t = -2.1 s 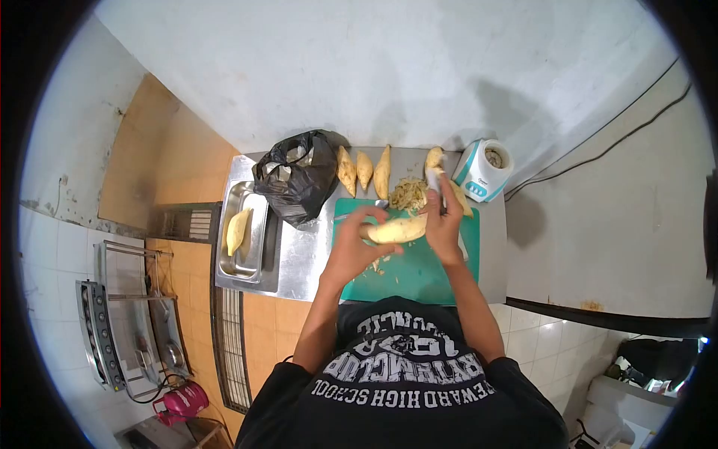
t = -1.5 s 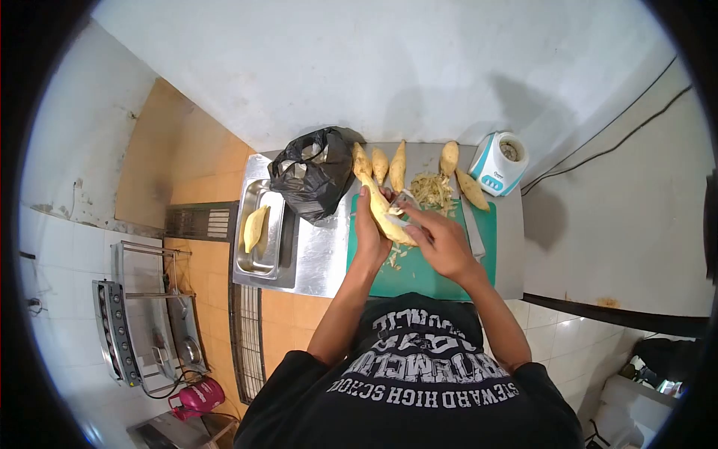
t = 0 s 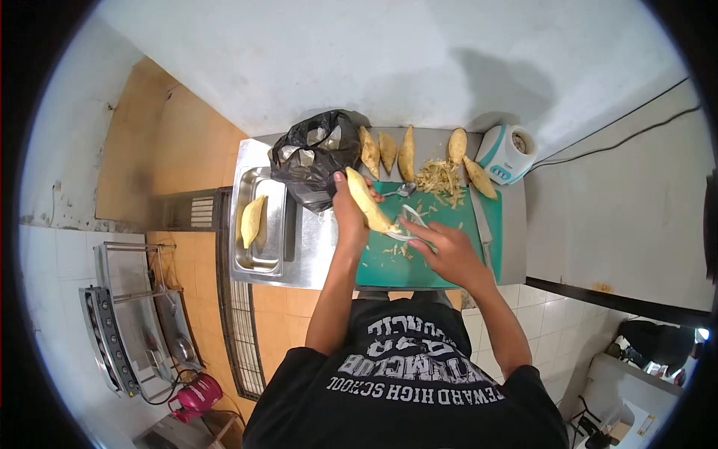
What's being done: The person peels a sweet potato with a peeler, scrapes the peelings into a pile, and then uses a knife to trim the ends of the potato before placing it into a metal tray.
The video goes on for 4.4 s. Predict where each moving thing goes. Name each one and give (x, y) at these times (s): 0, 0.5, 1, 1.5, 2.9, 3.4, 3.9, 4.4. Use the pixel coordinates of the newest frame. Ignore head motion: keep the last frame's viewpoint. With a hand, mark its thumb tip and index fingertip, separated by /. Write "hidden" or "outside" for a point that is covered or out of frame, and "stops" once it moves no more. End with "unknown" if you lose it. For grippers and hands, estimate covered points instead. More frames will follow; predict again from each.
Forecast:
long peeled sweet potato: (368, 203) (380, 195) (408, 202) (369, 205) (383, 191) (405, 186) (404, 195) (395, 193)
Y-shaped vegetable peeler: (413, 228) (421, 219) (452, 214) (459, 232) (439, 219) (439, 208) (460, 213) (462, 211)
left hand: (334, 169)/(365, 181) (347, 162)/(382, 180) (373, 172)/(410, 190) (319, 181)/(351, 189) (364, 154)/(360, 162) (401, 149)/(393, 160) (392, 153)/(386, 162) (374, 151)/(377, 163)
right hand: (412, 242)/(403, 219) (421, 238)/(414, 213) (454, 235)/(445, 212) (463, 245)/(452, 227) (438, 228)/(429, 211) (442, 226)/(432, 205) (461, 229)/(452, 208) (464, 223)/(456, 203)

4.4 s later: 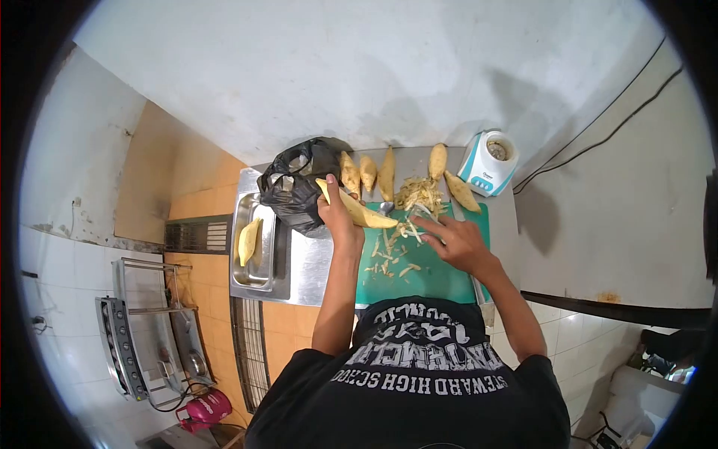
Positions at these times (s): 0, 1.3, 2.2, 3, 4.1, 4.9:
long peeled sweet potato: (355, 210) (360, 211) (353, 207) (339, 209) (353, 192) (344, 193)
Y-shaped vegetable peeler: (422, 223) (430, 236) (394, 224) (412, 248) (389, 208) (399, 216)
left hand: (329, 173)/(338, 183) (312, 178)/(340, 183) (304, 188)/(339, 193) (301, 188)/(310, 199) (327, 174)/(352, 169) (321, 173)/(329, 174)
right hand: (425, 236)/(415, 216) (433, 247)/(421, 230) (397, 237)/(389, 219) (411, 255)/(402, 237) (381, 216)/(383, 184) (400, 231)/(391, 201)

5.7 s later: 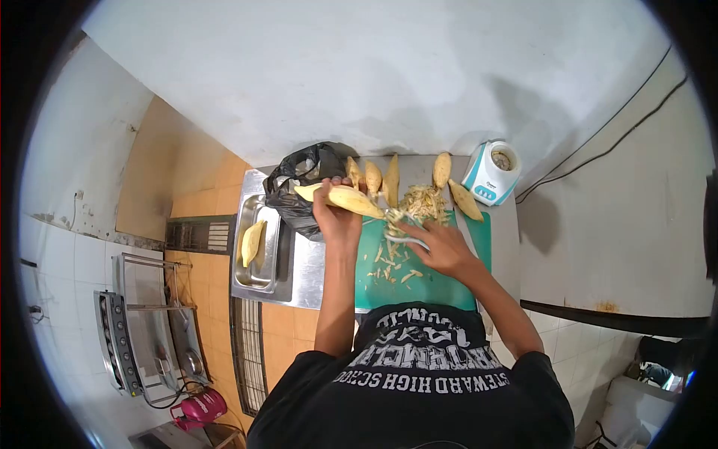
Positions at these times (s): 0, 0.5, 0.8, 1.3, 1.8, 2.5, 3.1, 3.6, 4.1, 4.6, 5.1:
long peeled sweet potato: (341, 198) (333, 201) (345, 204) (343, 205) (336, 206) (341, 201) (343, 207) (344, 210) (346, 211) (357, 207) (353, 209)
Y-shaped vegetable peeler: (408, 230) (403, 229) (384, 217) (388, 222) (407, 223) (385, 219) (395, 224) (402, 223) (401, 218) (402, 227) (418, 230)
left hand: (326, 180)/(329, 181) (314, 186)/(314, 184) (333, 181)/(336, 188) (331, 181)/(333, 190) (318, 181)/(322, 188) (321, 174)/(336, 183) (306, 176)/(331, 185) (305, 183)/(332, 192) (308, 189)/(335, 195) (339, 186)/(350, 193) (333, 189)/(336, 195)
right hand: (413, 243)/(400, 220) (408, 242)/(395, 217) (391, 230)/(375, 205) (399, 238)/(379, 214) (412, 237)/(397, 215) (391, 235)/(376, 210) (400, 238)/(384, 215) (407, 236)/(391, 218) (406, 234)/(391, 213) (405, 241)/(394, 217) (418, 242)/(412, 220)

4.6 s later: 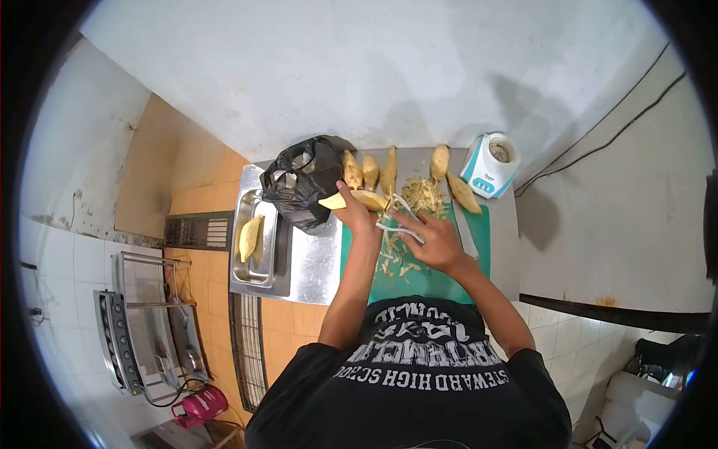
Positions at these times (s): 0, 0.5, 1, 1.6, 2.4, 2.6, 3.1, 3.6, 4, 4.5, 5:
long peeled sweet potato: (355, 200) (350, 202) (331, 209) (343, 217) (339, 207) (352, 205) (354, 210) (353, 210) (355, 210) (354, 215) (357, 210)
Y-shaped vegetable peeler: (399, 219) (415, 222) (427, 240) (440, 249) (417, 235) (392, 224) (401, 224) (399, 222) (399, 223) (403, 221) (400, 209)
left hand: (336, 179)/(347, 185) (330, 182)/(332, 188) (310, 191)/(311, 195) (325, 198)/(327, 203) (297, 181)/(319, 180) (321, 177)/(342, 181) (319, 183)/(338, 183) (316, 183)/(334, 184) (321, 180)/(337, 185) (319, 186)/(337, 191) (331, 184)/(347, 188)
right hand: (402, 233)/(391, 209) (416, 235)/(409, 213) (428, 250)/(428, 225) (434, 254)/(442, 235) (418, 252)/(411, 228) (397, 240)/(384, 219) (407, 240)/(395, 219) (403, 241)/(394, 219) (404, 238)/(393, 220) (408, 238)/(397, 218) (400, 229)/(390, 208)

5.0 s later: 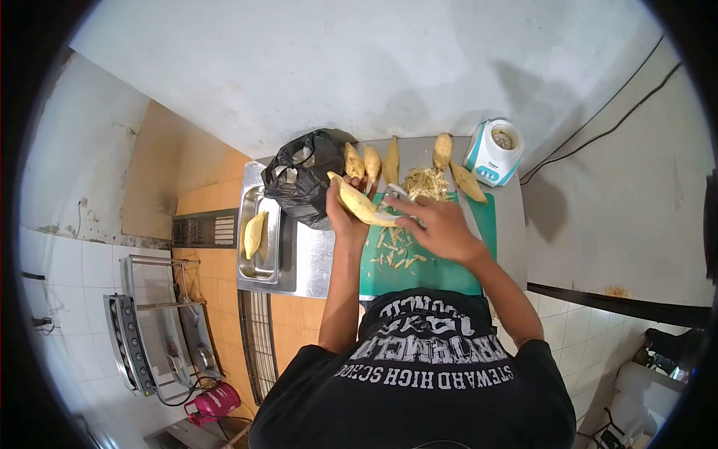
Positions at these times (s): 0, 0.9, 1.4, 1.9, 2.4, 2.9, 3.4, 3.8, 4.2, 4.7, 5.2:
long peeled sweet potato: (358, 203) (355, 207) (352, 199) (352, 193) (366, 193) (342, 242) (368, 253) (379, 243) (391, 230) (354, 207) (354, 193)
Y-shaped vegetable peeler: (399, 201) (419, 219) (394, 218) (399, 206) (411, 196) (435, 218) (446, 240) (444, 215) (438, 210) (441, 215) (441, 215)
large kitchen knife: (470, 221) (470, 221) (470, 221) (470, 221) (470, 221) (470, 221) (470, 221) (470, 221) (470, 221) (462, 221) (442, 257)
left hand: (330, 177)/(346, 181) (332, 174)/(340, 181) (329, 169)/(340, 179) (340, 170)/(333, 172) (363, 183)/(356, 167) (357, 229)/(351, 223) (384, 243)/(377, 237) (390, 231)/(385, 226) (402, 222)/(390, 210) (363, 208)/(355, 190) (361, 197)/(357, 181)
right hand: (400, 221)/(389, 200) (420, 232)/(414, 209) (397, 235)/(390, 213) (400, 221)/(395, 197) (417, 207)/(411, 185) (434, 224)/(442, 200) (448, 233)/(453, 232) (444, 223)/(450, 217) (439, 222)/(448, 201) (472, 263)/(485, 244) (467, 298)/(479, 285)

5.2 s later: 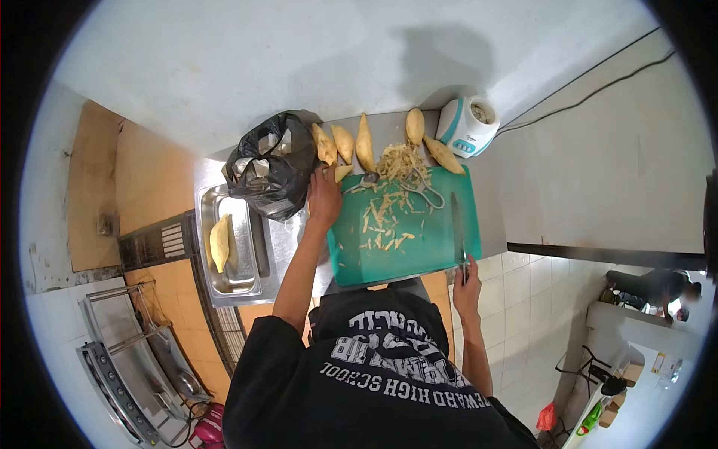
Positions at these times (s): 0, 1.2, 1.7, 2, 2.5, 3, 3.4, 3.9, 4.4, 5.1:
Y-shaped vegetable peeler: (424, 192) (436, 197) (415, 183) (414, 195) (410, 202) (472, 209) (481, 204) (491, 195) (488, 201) (488, 201)
large kitchen knife: (459, 237) (446, 239) (475, 221) (469, 217) (460, 222) (510, 207) (513, 205) (520, 198) (485, 199) (440, 225)
metal spoon: (359, 185) (359, 185) (359, 185) (359, 185) (359, 185) (359, 185) (359, 185) (359, 185) (354, 190) (350, 206)
left hand: (338, 182)/(332, 165) (429, 196)/(442, 187) (417, 188)/(410, 170) (418, 198)/(411, 181) (408, 210)/(396, 193) (471, 222)/(460, 211) (476, 220)/(463, 204) (495, 222)/(484, 196) (345, 193)/(338, 186) (350, 214)/(349, 208)
right hand: (462, 269)/(470, 254) (450, 258)/(447, 249) (467, 243)/(467, 230) (463, 239)/(463, 227) (455, 237)/(454, 224) (500, 230)/(498, 217) (504, 229)/(503, 218) (510, 223)/(509, 213) (484, 224)/(481, 214) (440, 239)/(439, 229)

